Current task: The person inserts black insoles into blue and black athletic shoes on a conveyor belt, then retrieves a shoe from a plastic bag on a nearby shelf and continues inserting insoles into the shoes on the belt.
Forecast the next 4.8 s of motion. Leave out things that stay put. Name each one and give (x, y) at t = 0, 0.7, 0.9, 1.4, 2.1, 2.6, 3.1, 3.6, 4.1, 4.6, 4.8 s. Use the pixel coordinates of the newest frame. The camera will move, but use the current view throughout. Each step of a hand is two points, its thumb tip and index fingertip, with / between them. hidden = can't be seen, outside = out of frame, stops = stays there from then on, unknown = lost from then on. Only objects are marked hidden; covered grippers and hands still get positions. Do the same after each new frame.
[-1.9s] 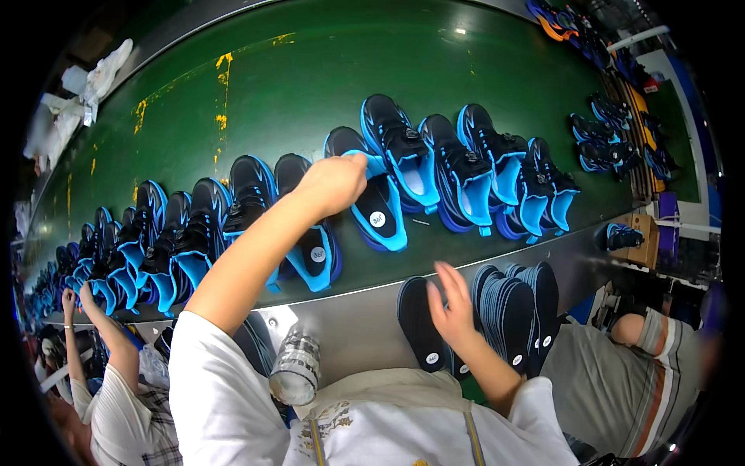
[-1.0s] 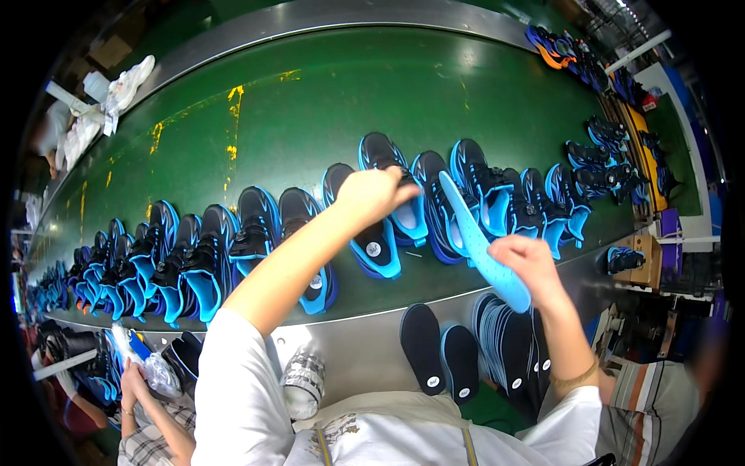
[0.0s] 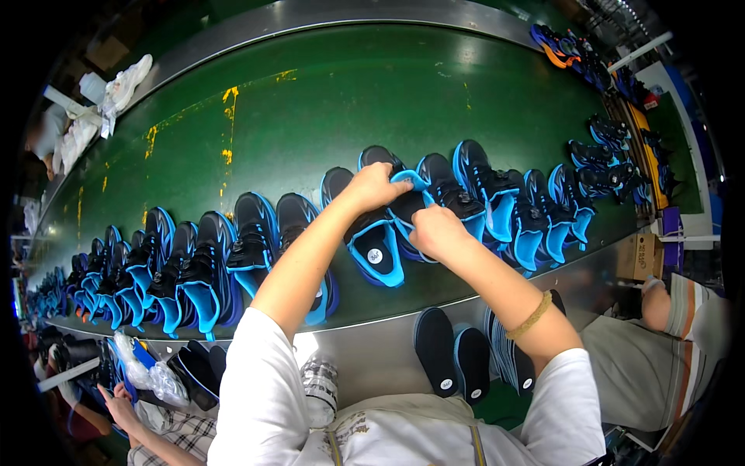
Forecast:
black and blue athletic shoe: (448, 196) (448, 196) (448, 196) (448, 196) (448, 196) (448, 196) (448, 196) (448, 196) (448, 196) (442, 207) (462, 242)
black and blue athletic shoe: (485, 190) (485, 190) (485, 190) (485, 190) (485, 190) (485, 190) (485, 190) (485, 190) (485, 190) (472, 187) (482, 212)
black insole with blue underside: (407, 211) (402, 212) (403, 212) (408, 218) (415, 226) (420, 237) hidden hidden hidden (408, 227) (408, 227)
left hand: (410, 188)/(386, 182) (406, 181)/(379, 165) (406, 184)/(399, 162) (406, 187)/(404, 175) (402, 192)/(404, 182) (404, 232)/(408, 222) (410, 240)/(409, 233) (402, 238)/(401, 235) (404, 231)/(402, 229) (368, 386)/(364, 391) (366, 391)/(363, 389)
right hand: (419, 234)/(423, 229) (411, 229)/(412, 225) (415, 231)/(414, 228) (393, 208)/(389, 204) (413, 255)/(431, 246) (436, 287)/(434, 280) (426, 270)/(427, 257) (430, 273)/(432, 261) (431, 275)/(429, 260) (449, 265)/(462, 247) (478, 284)/(487, 265)

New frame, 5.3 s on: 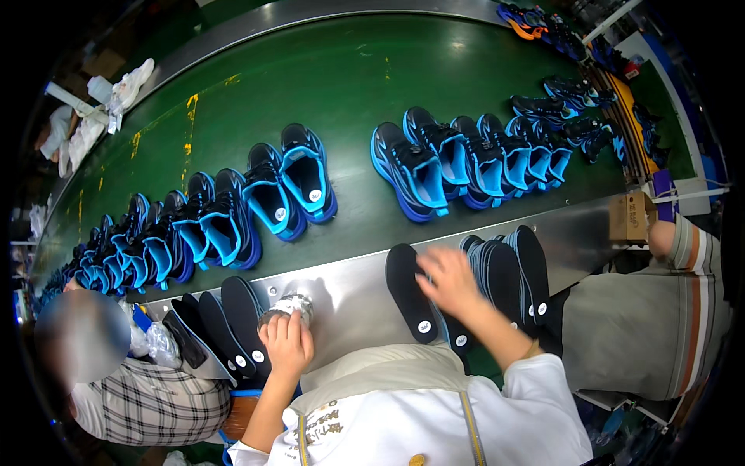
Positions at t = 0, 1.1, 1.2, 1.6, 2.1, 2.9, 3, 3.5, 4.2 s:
black and blue athletic shoe: (407, 171) (404, 173) (404, 170) (403, 168) (405, 171) (408, 176) (405, 175) (411, 170) (381, 151)
black insole with blue underside: (410, 291) (421, 174) (416, 172) (416, 172) (416, 175) (414, 175) (413, 175) (406, 168) (394, 155)
black insole with blue underside: hidden (468, 284) (468, 284) (468, 284) (468, 284) (468, 284) (468, 284) (478, 288) (488, 292)
left hand: (301, 327)/(296, 310) (406, 141)/(400, 151) (408, 143)/(402, 153) (413, 145)/(398, 145) (414, 149)/(401, 152) (402, 146)/(394, 139) (405, 148)/(402, 137) (421, 184)/(421, 174) (388, 99)/(389, 94)
right hand: (419, 284)/(423, 254) (437, 201)/(437, 198) (416, 189)/(418, 187) (417, 193)/(419, 190) (429, 202)/(432, 201) (416, 200)/(414, 193) (419, 206)/(419, 199) (441, 242)/(442, 233) (487, 325)/(500, 306)

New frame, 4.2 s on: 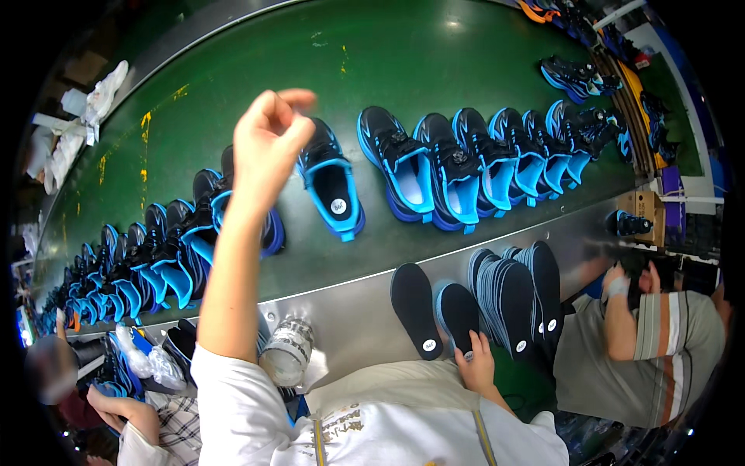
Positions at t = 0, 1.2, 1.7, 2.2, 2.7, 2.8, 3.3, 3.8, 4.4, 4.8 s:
black and blue athletic shoe: (395, 163) (386, 175) (384, 174) (388, 177) (384, 174) (388, 178) (386, 182) (396, 167) stops
black insole with blue underside: (459, 319) (401, 186) (393, 184) (395, 185) (403, 196) (406, 198) (403, 198) (417, 195) stops
black insole with blue underside: (416, 310) (416, 310) (416, 310) (416, 310) (416, 310) (416, 310) (416, 310) (480, 292) (481, 175) (469, 175)
left hand: (305, 121)/(305, 115) (394, 153)/(375, 166) (393, 154)/(374, 167) (398, 156)/(386, 153) (392, 167)/(392, 154) (393, 178)/(394, 167) (381, 173)/(378, 161) (400, 135)/(394, 147) (463, 151)/(443, 152) (451, 170)/(445, 152)
right hand: (458, 352)/(473, 331) (411, 212)/(417, 206) (399, 198)/(399, 195) (403, 206)/(404, 203) (413, 235)/(418, 222) (423, 246)/(425, 232) (448, 315)/(457, 292) (466, 321)/(480, 298) (467, 208)/(465, 204) (454, 194)/(454, 191)

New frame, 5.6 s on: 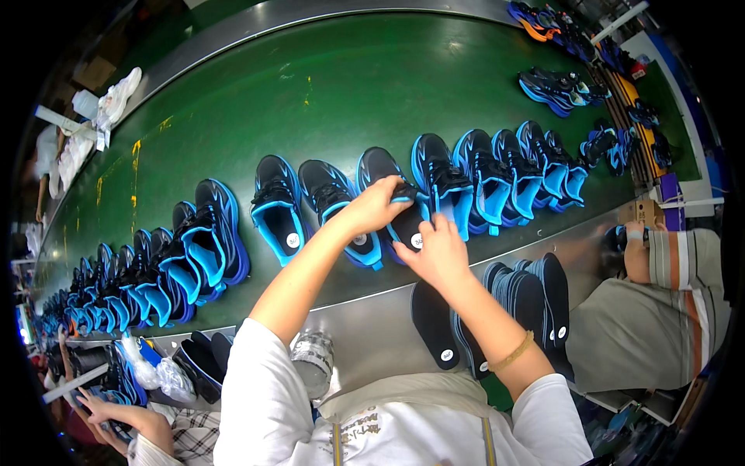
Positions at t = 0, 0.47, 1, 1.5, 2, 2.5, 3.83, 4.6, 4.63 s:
black and blue athletic shoe: (442, 186) (442, 186) (442, 186) (442, 186) (442, 186) (442, 186) (442, 186) (459, 195) (457, 195)
black insole with blue underside: (471, 346) (471, 346) (471, 346) (471, 346) (471, 346) (471, 346) (516, 315) (489, 194) (486, 194)
left hand: (407, 204)/(403, 182) (378, 217)/(401, 200) (415, 193)/(403, 185) (412, 198)/(407, 185) (409, 187)/(399, 171) (407, 237)/(416, 222) (464, 204)/(451, 180) (472, 174)/(449, 180) (471, 174)/(448, 181)
right hand: (406, 245)/(424, 233) (423, 245)/(424, 243) (405, 225)/(406, 221) (407, 226)/(401, 212) (404, 235)/(403, 225) (430, 278)/(423, 268) (503, 344)/(514, 325) (472, 213)/(471, 210) (468, 215)/(467, 209)

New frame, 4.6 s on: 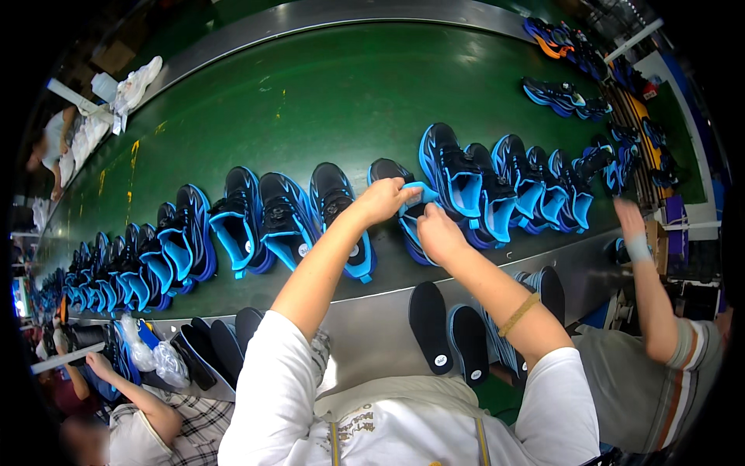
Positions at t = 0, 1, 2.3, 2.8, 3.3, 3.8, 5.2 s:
black and blue athletic shoe: (449, 171) (449, 171) (449, 171) (449, 171) (449, 171) (449, 171) (462, 195)
black insole with blue underside: (414, 213) (414, 216) hidden (414, 223) (429, 230) (433, 223) (433, 223)
black insole with blue underside: (430, 327) (430, 327) (430, 327) (430, 327) (430, 327) (460, 314) (478, 205)
left hand: (420, 189)/(399, 195) (419, 199)/(400, 193) (434, 216)/(422, 193) (403, 190)/(388, 192) (417, 229)/(418, 219) (393, 153)/(396, 164) (467, 162)/(456, 184)
right hand: (420, 230)/(420, 224) (417, 232)/(418, 230) (395, 222)/(392, 208) (420, 257)/(424, 240) (444, 286)/(445, 273) (457, 353)/(475, 328) (483, 220)/(484, 220)

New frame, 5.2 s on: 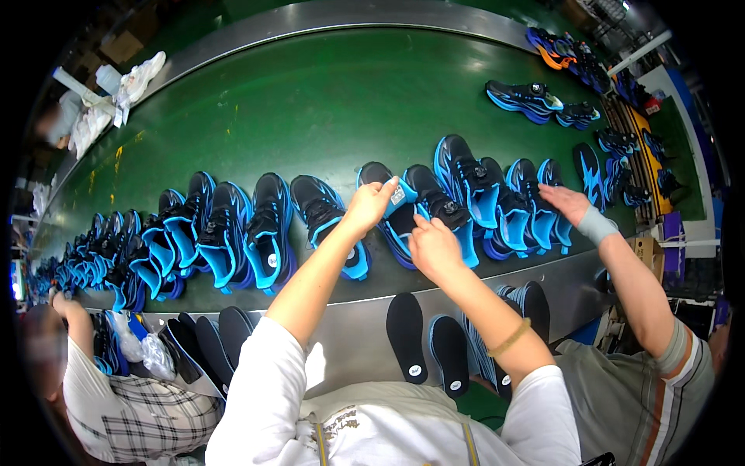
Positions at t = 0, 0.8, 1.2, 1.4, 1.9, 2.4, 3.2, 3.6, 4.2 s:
black insole with blue underside: (403, 223) (399, 218) (399, 222) (398, 223) (395, 226) (398, 217) (447, 222) (447, 222) hidden
black insole with blue underside: (449, 355) (449, 355) (449, 355) (449, 355) (449, 355) (449, 355) (516, 304) (450, 224) (446, 226)
left hand: (395, 177)/(388, 199) (407, 189)/(393, 204) (404, 187)/(392, 203) (403, 184)/(387, 185) (400, 211)/(394, 198) (382, 197)/(376, 196) (458, 221)/(443, 202) (455, 200)/(432, 207) (452, 199)/(432, 210)
right hand: (412, 239)/(416, 238) (406, 235)/(409, 235) (411, 241)/(410, 233) (411, 237)/(414, 231) (425, 270)/(424, 258) (411, 274)/(409, 257) (520, 313)/(519, 306) (456, 242)/(454, 243) (455, 254)/(454, 248)

